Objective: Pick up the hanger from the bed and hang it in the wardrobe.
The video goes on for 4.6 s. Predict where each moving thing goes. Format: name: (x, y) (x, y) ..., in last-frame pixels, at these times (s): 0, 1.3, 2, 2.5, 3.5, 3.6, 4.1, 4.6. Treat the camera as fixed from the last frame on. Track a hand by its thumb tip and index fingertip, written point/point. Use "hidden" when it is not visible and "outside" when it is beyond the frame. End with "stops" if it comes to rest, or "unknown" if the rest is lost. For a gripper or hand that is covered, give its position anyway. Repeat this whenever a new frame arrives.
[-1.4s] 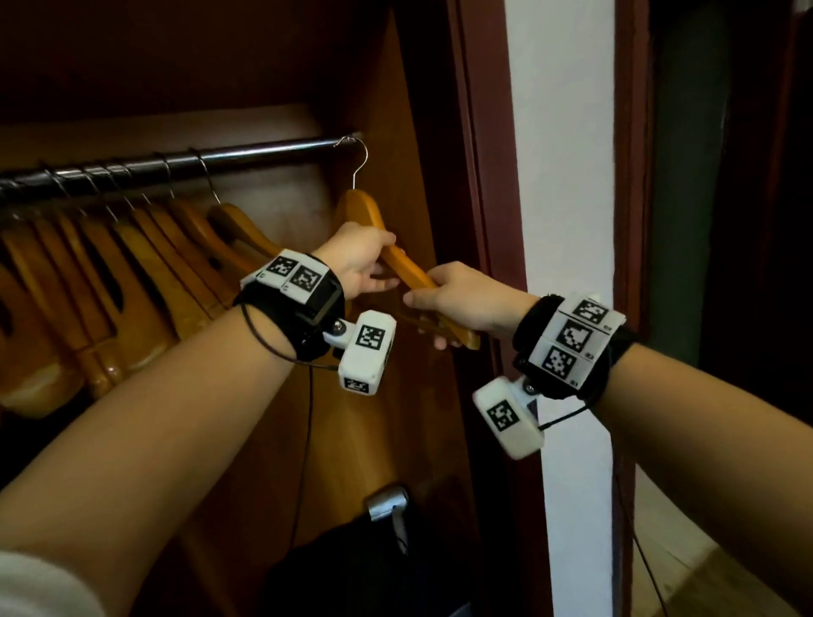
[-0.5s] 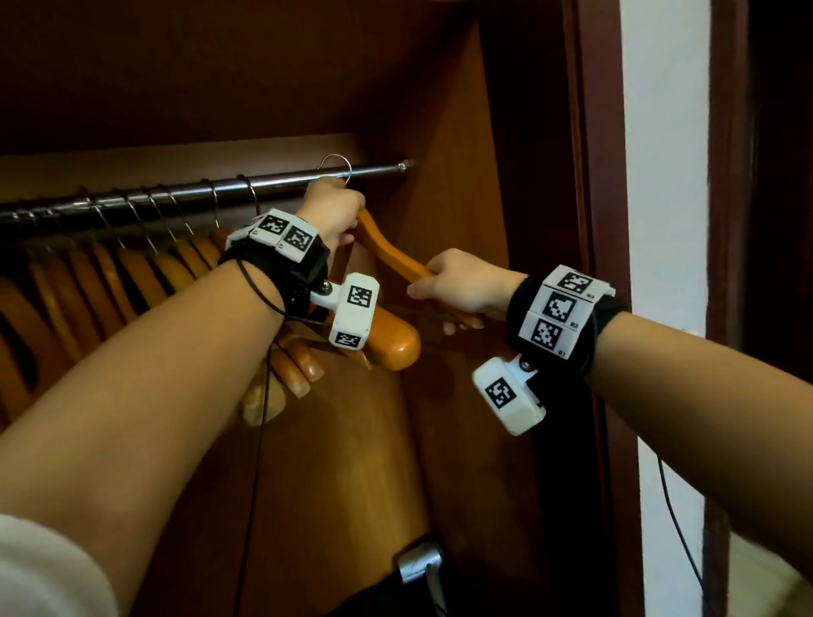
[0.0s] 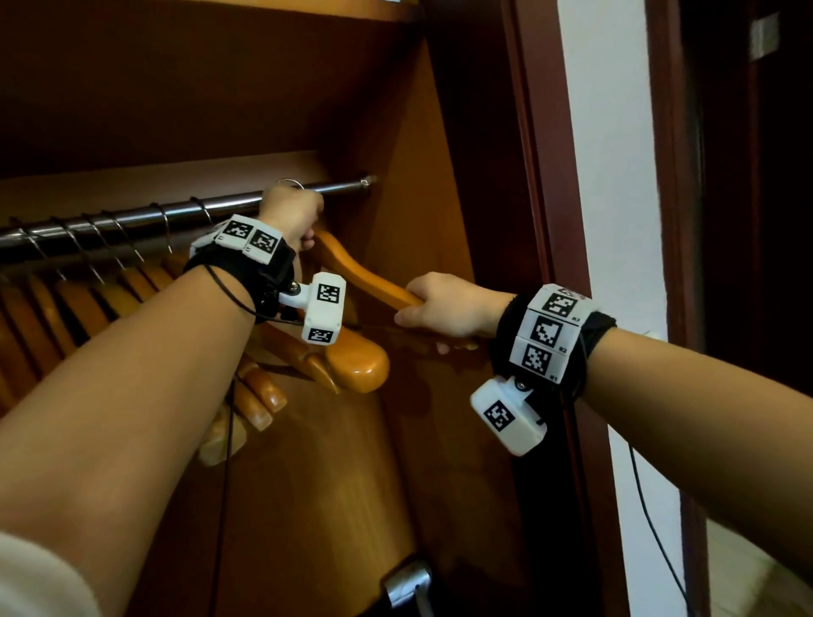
wooden hanger: (311, 229) (290, 220) (259, 255) (260, 259) (282, 277) (282, 277) hidden hidden
left hand: (319, 203)/(318, 205) (306, 221)/(289, 194) (282, 259)/(285, 240) (321, 294)/(319, 275) (531, 488)/(545, 464) (545, 528)/(555, 502) outside unknown
right hand: (395, 313)/(407, 314) (355, 286)/(367, 290) (333, 314)/(348, 323) (356, 334)/(354, 328) (624, 509)/(607, 485) (662, 529)/(642, 508) outside unknown

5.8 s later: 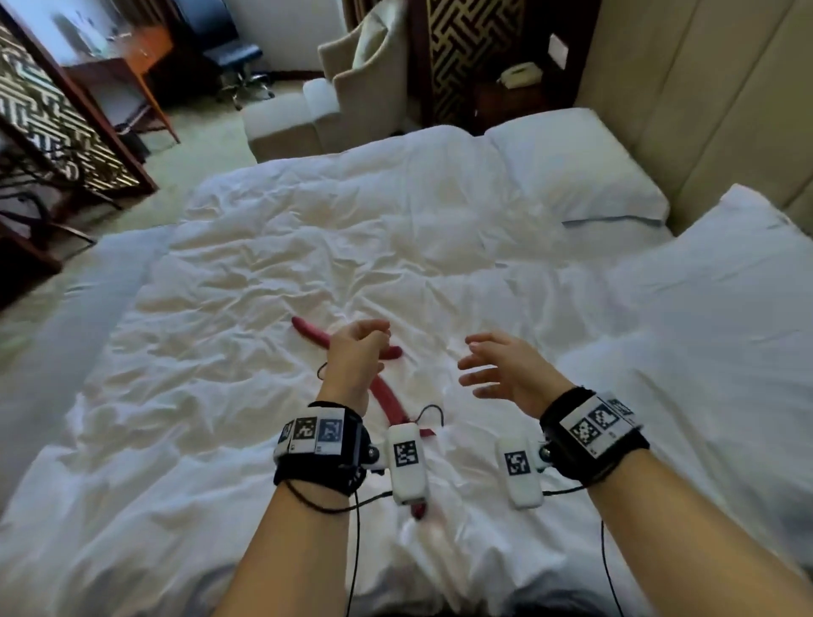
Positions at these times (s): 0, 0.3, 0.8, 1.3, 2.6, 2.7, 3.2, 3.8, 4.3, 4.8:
red padded hanger: (399, 420) (399, 420) (399, 420) (401, 424) (343, 335) (329, 340) (153, 500) outside outside hidden
left hand: (383, 342)/(392, 326) (362, 350)/(369, 339) (388, 404)/(390, 398) (404, 425)/(405, 421) (344, 331)/(355, 329) (329, 337)/(339, 333) (157, 484)/(169, 479) outside outside unknown
right hand: (471, 345)/(465, 343) (434, 358)/(432, 359) (433, 399)/(434, 397) (432, 403)/(432, 403) (385, 298)/(379, 310) (369, 302)/(364, 314) (174, 412)/(183, 444) outside unknown

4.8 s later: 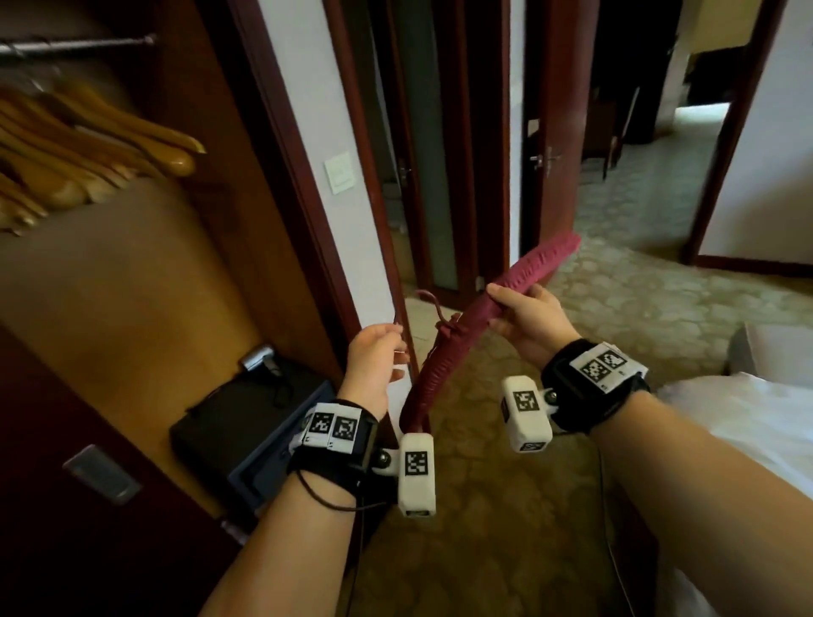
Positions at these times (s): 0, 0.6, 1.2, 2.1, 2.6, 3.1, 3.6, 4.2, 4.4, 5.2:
red padded hanger: (462, 333) (286, 297) (309, 215) (254, 134) (173, 86) (127, 72) (112, 78) (120, 84) (128, 84) (162, 99)
left hand: (395, 343)/(403, 330) (298, 297)/(299, 295) (312, 222)/(313, 226) (255, 134)/(243, 134) (185, 84)/(180, 85) (149, 91)/(129, 72) (147, 102)/(126, 77) (160, 105)/(142, 88) (177, 106)/(161, 90) (300, 206)/(300, 195)
right hand: (487, 289)/(496, 284) (323, 273)/(327, 277) (359, 190)/(358, 196) (301, 134)/(304, 132) (218, 84)/(213, 74) (162, 64)/(157, 54) (148, 74)/(143, 66) (173, 92)/(171, 82) (191, 103)/(189, 94) (315, 200)/(313, 198)

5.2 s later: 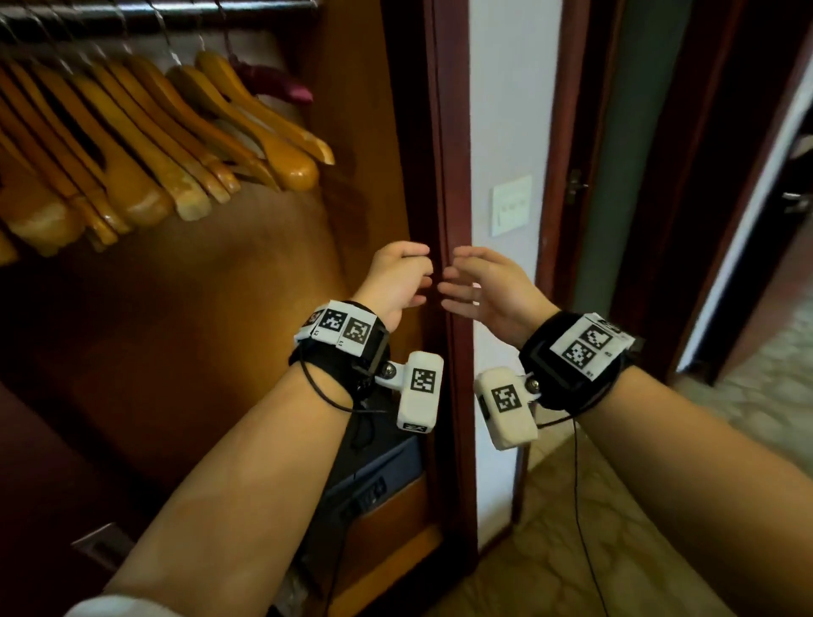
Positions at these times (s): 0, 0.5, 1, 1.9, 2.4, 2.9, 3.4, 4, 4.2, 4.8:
left hand: (429, 266)/(434, 246) (494, 353)/(505, 341) outside unknown
right hand: (455, 262)/(452, 255) (562, 372)/(559, 359) outside unknown

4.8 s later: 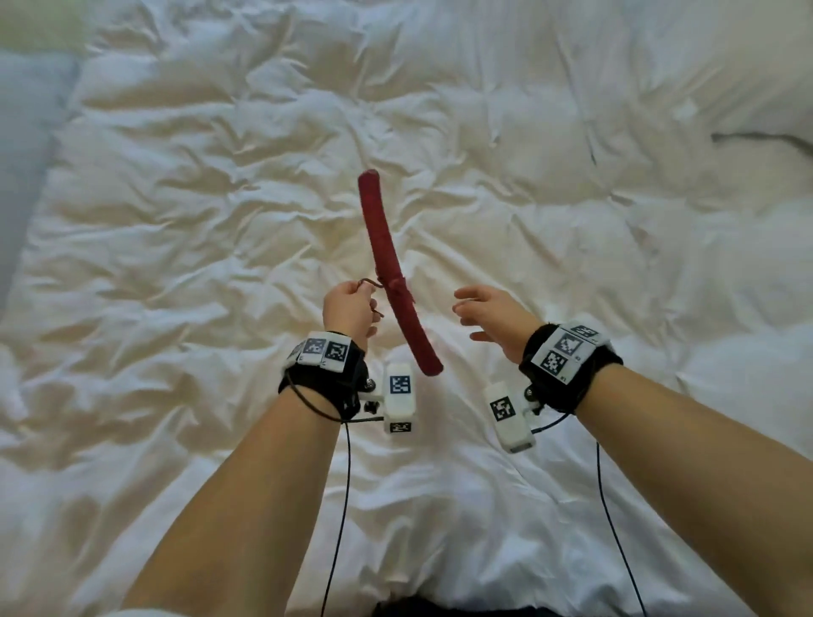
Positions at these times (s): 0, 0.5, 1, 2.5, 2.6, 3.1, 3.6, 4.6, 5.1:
red padded hanger: (393, 280) (438, 302) (506, 374) hidden hidden hidden hidden hidden hidden
left hand: (368, 285)/(378, 288) (384, 292)/(398, 297) (464, 343)/(487, 359) unknown
right hand: (458, 308)/(453, 295) (485, 278)/(485, 230) (543, 306)/(527, 238) unknown

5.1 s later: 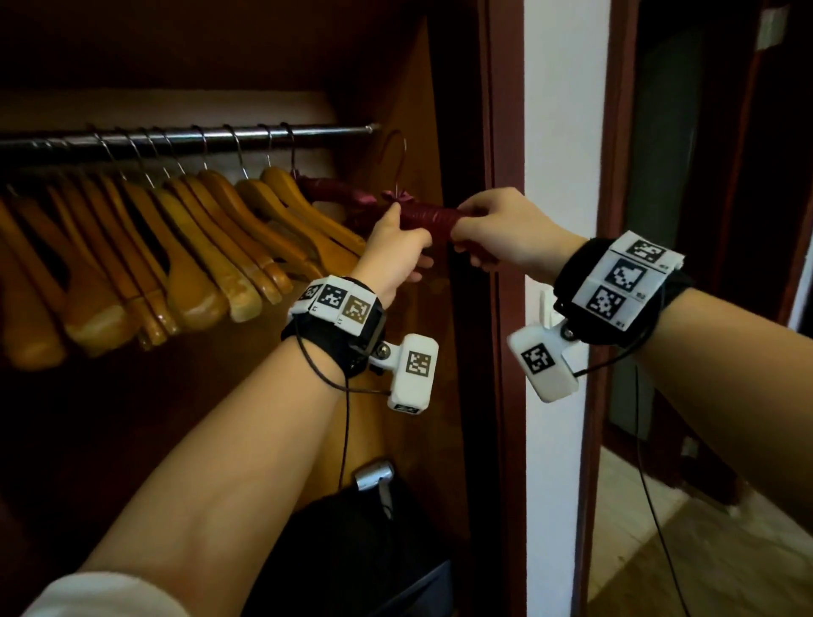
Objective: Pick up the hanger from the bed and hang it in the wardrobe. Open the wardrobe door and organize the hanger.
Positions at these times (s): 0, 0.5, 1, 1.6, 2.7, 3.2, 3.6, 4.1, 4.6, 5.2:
red padded hanger: (399, 211) (395, 196) (399, 188) (385, 184) (339, 166) (339, 156) (331, 178) (323, 176) (287, 181) (303, 189)
left hand: (428, 234)/(407, 203) (408, 212)/(384, 173) (414, 209)/(393, 174) (396, 211)/(369, 178) (353, 197)/(349, 173) (349, 194)/(355, 165) (356, 206)/(354, 180) (351, 209)/(352, 187) (279, 255)/(286, 228) outside
right hand: (455, 229)/(452, 232) (444, 202)/(441, 205) (439, 187)/(435, 189) (434, 185)/(427, 184) (373, 169)/(366, 166) (366, 161)/(359, 157) (362, 189)/(358, 173) (370, 203)/(368, 181) (316, 232)/(315, 209) outside

